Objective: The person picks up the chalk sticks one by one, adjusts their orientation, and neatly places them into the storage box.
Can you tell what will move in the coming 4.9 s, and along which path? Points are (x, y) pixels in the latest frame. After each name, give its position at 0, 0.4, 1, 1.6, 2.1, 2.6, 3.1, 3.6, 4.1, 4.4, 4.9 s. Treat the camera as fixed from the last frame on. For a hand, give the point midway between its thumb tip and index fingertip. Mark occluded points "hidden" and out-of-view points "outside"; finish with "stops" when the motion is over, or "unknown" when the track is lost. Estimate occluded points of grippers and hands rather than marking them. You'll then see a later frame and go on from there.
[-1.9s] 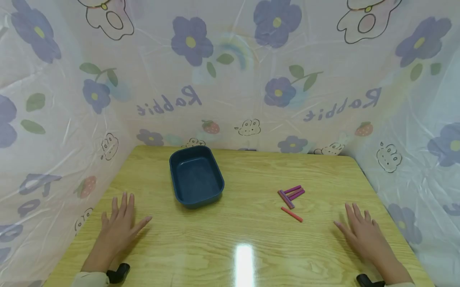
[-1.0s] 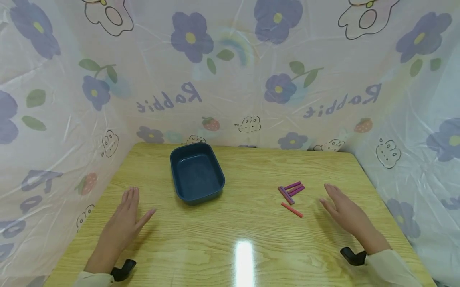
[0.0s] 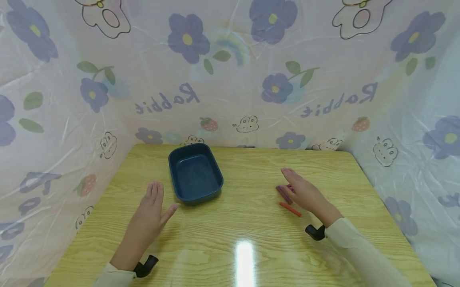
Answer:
dark blue storage box: (195, 173) (195, 173) (195, 173) (196, 173) (198, 172) (200, 172) (203, 172) (206, 171) (209, 173) stops
left hand: (169, 196) (191, 204) (218, 207) (219, 203) (216, 203) (214, 203) (210, 202) (207, 202) (204, 200) stops
right hand: (284, 179) (261, 176) (230, 174) (224, 181) (227, 182) (229, 185) (230, 188) (229, 193) (228, 195) (231, 189) (234, 184)

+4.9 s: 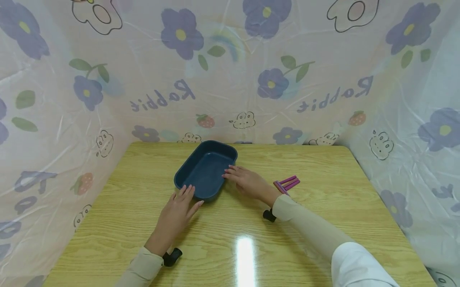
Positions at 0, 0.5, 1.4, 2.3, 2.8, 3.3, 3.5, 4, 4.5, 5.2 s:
dark blue storage box: (206, 171) (206, 171) (209, 175) (212, 176) (215, 175) (218, 175) (218, 176) (218, 178) (217, 181) (216, 183)
left hand: (200, 197) (198, 197) (191, 193) (190, 182) (194, 176) (197, 170) (197, 170) (196, 173) (193, 176) (192, 178)
right hand: (231, 180) (234, 177) (245, 179) (247, 185) (247, 193) (246, 200) (245, 201) (244, 204) (242, 208) (241, 209)

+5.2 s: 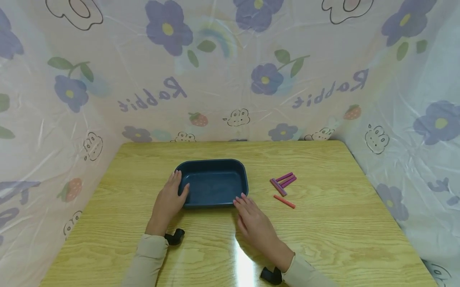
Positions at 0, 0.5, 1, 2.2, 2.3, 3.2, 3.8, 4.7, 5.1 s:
red chalk stick: (285, 201) (285, 201) (285, 201) (283, 200) (283, 200) (282, 200) (281, 199) (280, 193) (275, 186)
right hand: (238, 210) (237, 210) (238, 208) (286, 195) (287, 197) (286, 203) (285, 203) (283, 193) (277, 186)

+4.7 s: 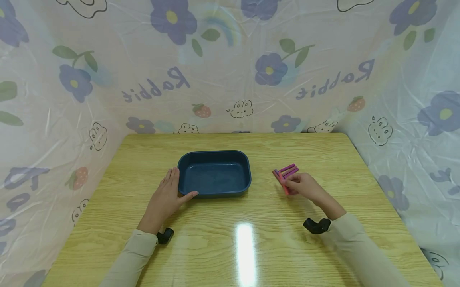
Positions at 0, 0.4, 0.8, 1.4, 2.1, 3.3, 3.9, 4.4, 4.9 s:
red chalk stick: (283, 184) (278, 177) (269, 172) (246, 172) (223, 171) (201, 171) (201, 174) stops
right hand: (286, 184) (280, 177) (271, 173) (248, 172) (225, 172) (201, 173) (201, 176) stops

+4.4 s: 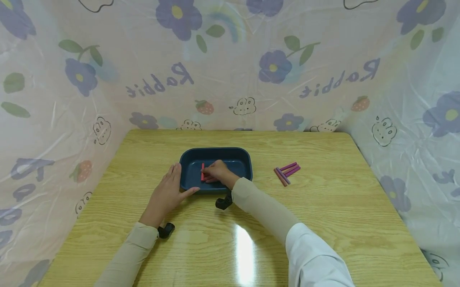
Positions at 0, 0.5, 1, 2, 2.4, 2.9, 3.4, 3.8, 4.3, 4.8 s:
red chalk stick: (203, 172) (203, 172) (202, 173) (190, 174) stops
right hand: (203, 173) (202, 173) (202, 174) (202, 174) (203, 173) (202, 172) (201, 168) (206, 165) (221, 164) (246, 156)

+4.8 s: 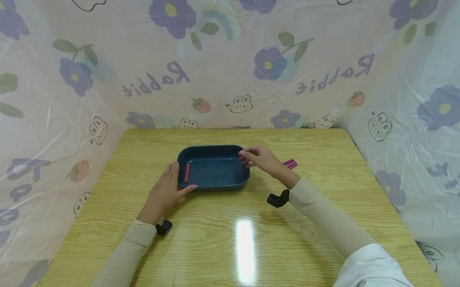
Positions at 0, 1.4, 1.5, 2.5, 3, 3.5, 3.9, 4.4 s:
magenta chalk stick: (291, 164) (291, 164) (291, 164) (291, 164) (291, 164) (285, 164) (284, 162) (282, 161)
right hand: (242, 154) (293, 159) (293, 161) (298, 172) (298, 169) (295, 167) (290, 168) (289, 169)

